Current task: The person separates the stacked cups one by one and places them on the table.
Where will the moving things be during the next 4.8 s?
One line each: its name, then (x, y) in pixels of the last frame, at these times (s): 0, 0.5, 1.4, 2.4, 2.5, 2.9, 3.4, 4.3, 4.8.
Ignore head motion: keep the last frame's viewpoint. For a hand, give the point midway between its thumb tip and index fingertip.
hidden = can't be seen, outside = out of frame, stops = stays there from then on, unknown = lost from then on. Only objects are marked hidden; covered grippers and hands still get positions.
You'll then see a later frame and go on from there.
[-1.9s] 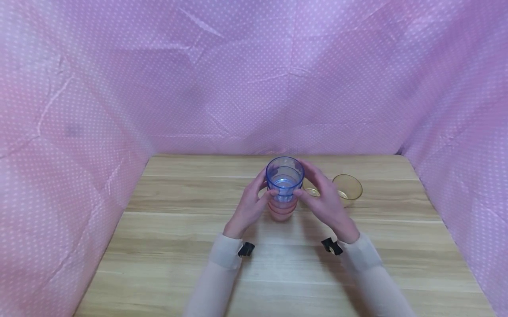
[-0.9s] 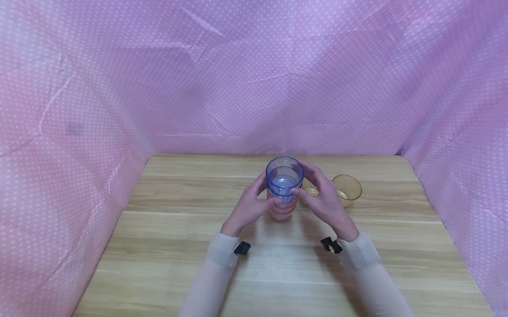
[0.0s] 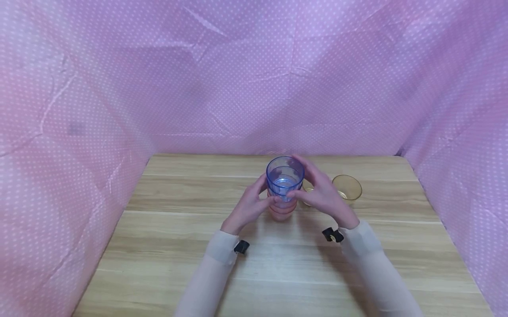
blue translucent cup: (285, 178) (284, 176) (285, 176) (287, 174) (287, 173) (288, 170) (291, 167) (304, 166) (320, 166)
right hand: (287, 176) (284, 177) (285, 177) (288, 173) (288, 173) (289, 171) (291, 168) (305, 167) (322, 167)

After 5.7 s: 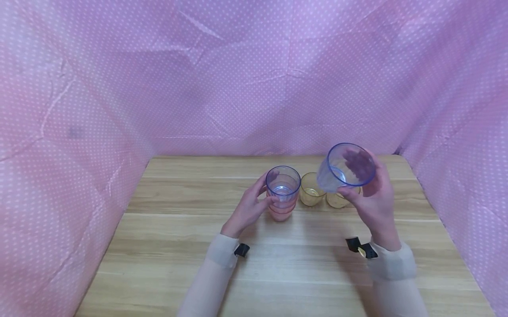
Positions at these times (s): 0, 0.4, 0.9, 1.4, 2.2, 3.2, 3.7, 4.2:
blue translucent cup: (347, 167) (361, 167) (379, 167) (389, 168) (389, 173) (381, 183) (379, 187) (376, 191)
right hand: (350, 170) (364, 171) (382, 168) (391, 168) (395, 174) (387, 182) (383, 188) (380, 191)

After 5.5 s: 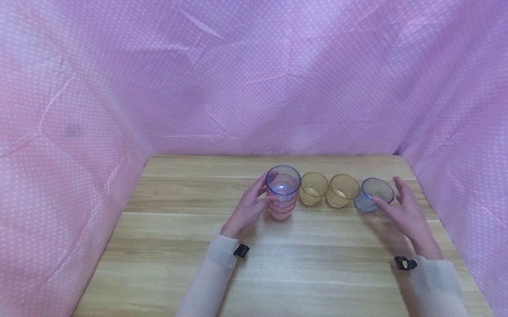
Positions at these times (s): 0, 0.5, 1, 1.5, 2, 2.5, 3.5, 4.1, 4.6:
right hand: (389, 187) (379, 184) (341, 188) (309, 184) (292, 182) (290, 183) (287, 182) (284, 184) (284, 185)

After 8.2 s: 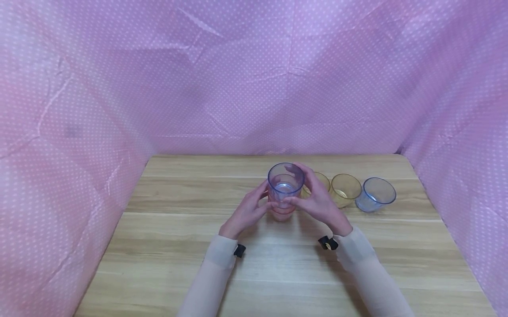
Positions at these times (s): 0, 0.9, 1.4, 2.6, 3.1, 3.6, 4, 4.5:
blue translucent cup: (286, 182) (290, 178) (298, 174) (338, 174) (358, 174) (384, 174) (401, 174) (414, 173)
right hand: (286, 184) (292, 179) (300, 175) (341, 175) (363, 176) (387, 175) (406, 174) (419, 174)

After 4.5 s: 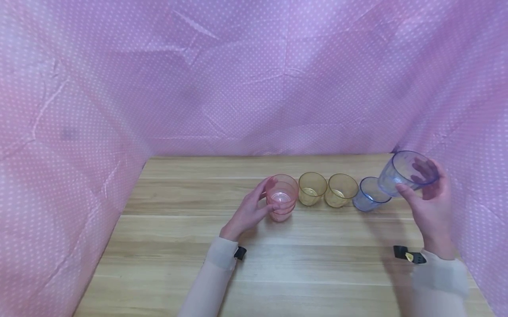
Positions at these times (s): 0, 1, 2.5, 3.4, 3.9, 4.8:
blue translucent cup: (409, 173) (424, 180) (418, 189) (409, 194) (405, 196) (404, 197)
right hand: (414, 173) (432, 180) (419, 191) (414, 196) (408, 200) (410, 196)

